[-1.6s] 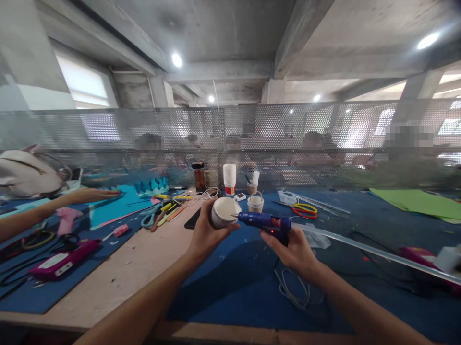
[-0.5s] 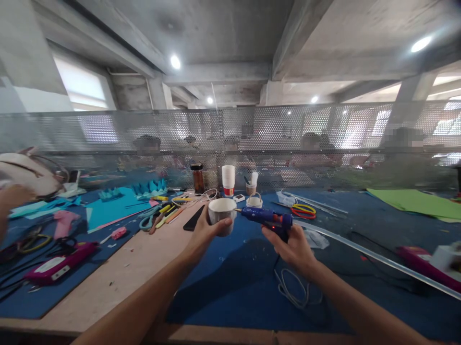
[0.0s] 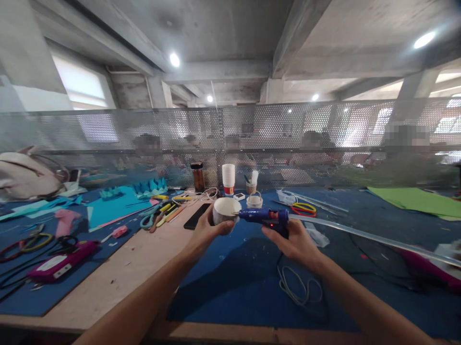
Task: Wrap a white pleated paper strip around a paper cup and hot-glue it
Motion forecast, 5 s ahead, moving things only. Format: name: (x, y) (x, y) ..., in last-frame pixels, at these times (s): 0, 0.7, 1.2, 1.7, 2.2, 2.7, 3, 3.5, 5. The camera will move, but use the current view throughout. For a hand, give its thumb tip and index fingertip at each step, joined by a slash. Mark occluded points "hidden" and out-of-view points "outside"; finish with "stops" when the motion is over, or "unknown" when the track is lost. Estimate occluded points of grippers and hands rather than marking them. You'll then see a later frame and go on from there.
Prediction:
paper cup wrapped in pleated paper: (226, 214) (232, 219) (234, 221) (240, 225) stops
blue hot glue gun: (269, 218) (272, 218) (283, 198) (272, 207) (269, 209) (274, 213) (273, 218) stops
left hand: (233, 221)/(228, 203) (234, 224)/(235, 211) (226, 209)/(240, 213) (240, 229)/(247, 223) (237, 229)/(247, 221) (237, 227)/(244, 218) (231, 222)/(245, 221) (232, 222)/(244, 221) (230, 222)/(242, 218)
right hand: (264, 229)/(265, 235) (271, 231)/(267, 232) (275, 207)/(274, 218) (265, 215)/(258, 220) (260, 218)/(258, 224) (263, 221)/(259, 220) (265, 227)/(262, 231) (265, 224)/(263, 230) (265, 224)/(267, 233)

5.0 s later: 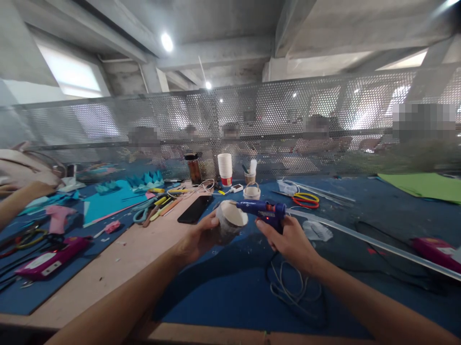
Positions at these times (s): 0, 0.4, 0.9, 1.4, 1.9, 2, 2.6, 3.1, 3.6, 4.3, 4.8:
paper cup wrapped in pleated paper: (231, 221) (232, 221) (232, 223) (229, 229) (226, 233) (226, 234) (226, 235) (227, 233) stops
left hand: (219, 218)/(234, 213) (218, 221)/(234, 215) (219, 221)/(236, 215) (213, 224)/(234, 227) (209, 229)/(234, 229) (208, 230)/(234, 230) (208, 230)/(235, 231) (210, 228)/(236, 223) (212, 229)/(235, 218) stops

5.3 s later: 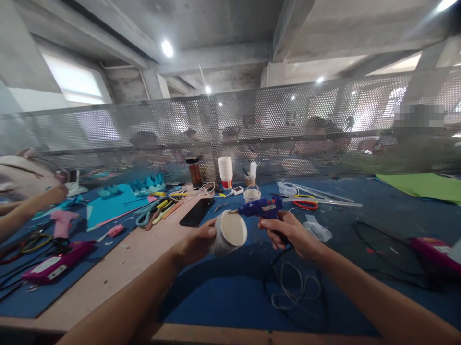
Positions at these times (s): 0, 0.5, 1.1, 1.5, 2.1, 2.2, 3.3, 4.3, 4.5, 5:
paper cup wrapped in pleated paper: (230, 233) (230, 233) (229, 233) (229, 229) (227, 226) (227, 226) (236, 218) (235, 220) (237, 223) (239, 225)
blue hot glue gun: (264, 209) (264, 209) (264, 209) (265, 209) (270, 202) (271, 201) (272, 204) (274, 199) (272, 203) (270, 208)
left hand: (215, 232)/(236, 218) (216, 231)/(236, 219) (214, 230)/(235, 217) (213, 227)/(234, 219) (211, 220)/(235, 217) (212, 218)/(235, 216) (224, 210)/(237, 209) (241, 228)/(236, 212) (242, 233)/(238, 214) (242, 238)/(240, 219)
right hand: (261, 220)/(261, 228) (261, 220)/(261, 228) (260, 220)/(261, 228) (261, 221)/(262, 229) (265, 212)/(263, 220) (266, 210)/(264, 219) (263, 211)/(257, 211) (266, 205)/(263, 216) (265, 208)/(264, 220) (264, 213)/(266, 227)

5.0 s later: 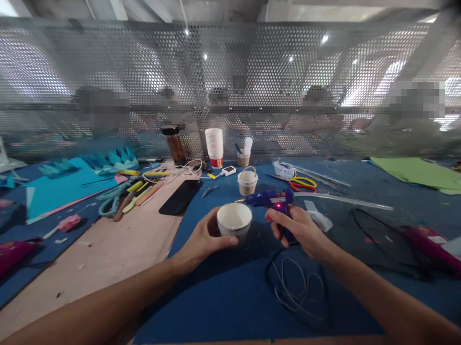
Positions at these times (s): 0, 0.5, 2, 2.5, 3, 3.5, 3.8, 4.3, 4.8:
right hand: (268, 209)/(267, 223) (271, 208)/(270, 223) (270, 212)/(279, 230) (271, 212)/(276, 228) stops

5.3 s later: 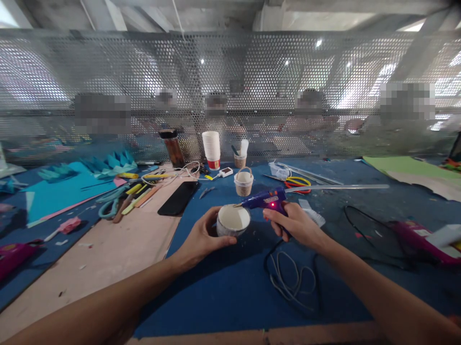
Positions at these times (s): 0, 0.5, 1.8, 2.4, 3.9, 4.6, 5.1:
paper cup wrapped in pleated paper: (233, 222) (233, 222) (229, 221) (227, 219) (226, 219) stops
left hand: (238, 240)/(233, 209) (238, 240)/(232, 209) (234, 239)/(229, 209) (235, 236)/(223, 207) (236, 236)/(221, 207) stops
right hand: (263, 211)/(269, 222) (263, 211)/(268, 221) (265, 206)/(267, 220) (268, 202)/(268, 216) (263, 211)/(265, 224) (267, 205)/(265, 218) (264, 207)/(263, 223)

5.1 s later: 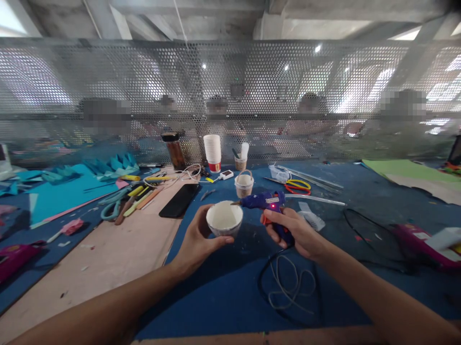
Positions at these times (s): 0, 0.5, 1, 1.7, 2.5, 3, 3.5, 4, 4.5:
paper cup wrapped in pleated paper: (224, 219) (224, 220) (221, 218) (215, 213) (229, 228) (232, 230) (236, 234) (237, 236) (239, 237)
blue hot glue gun: (267, 202) (273, 204) (269, 200) (272, 201) (263, 235) (263, 235) (263, 235) hidden hidden
left hand: (235, 236)/(220, 209) (234, 236)/(220, 209) (231, 232)/(217, 208) (228, 226)/(209, 204) (236, 247)/(219, 214) (238, 246)/(223, 215) (240, 248)/(229, 221) (242, 251)/(231, 223) (243, 253)/(232, 225)
right hand: (265, 209)/(263, 225) (264, 214)/(264, 226) (266, 209)/(263, 222) (266, 209)/(273, 219) (244, 208)/(245, 213) (242, 213)/(245, 216) (249, 219)/(248, 222) (253, 224)/(252, 224) (255, 225)/(252, 226)

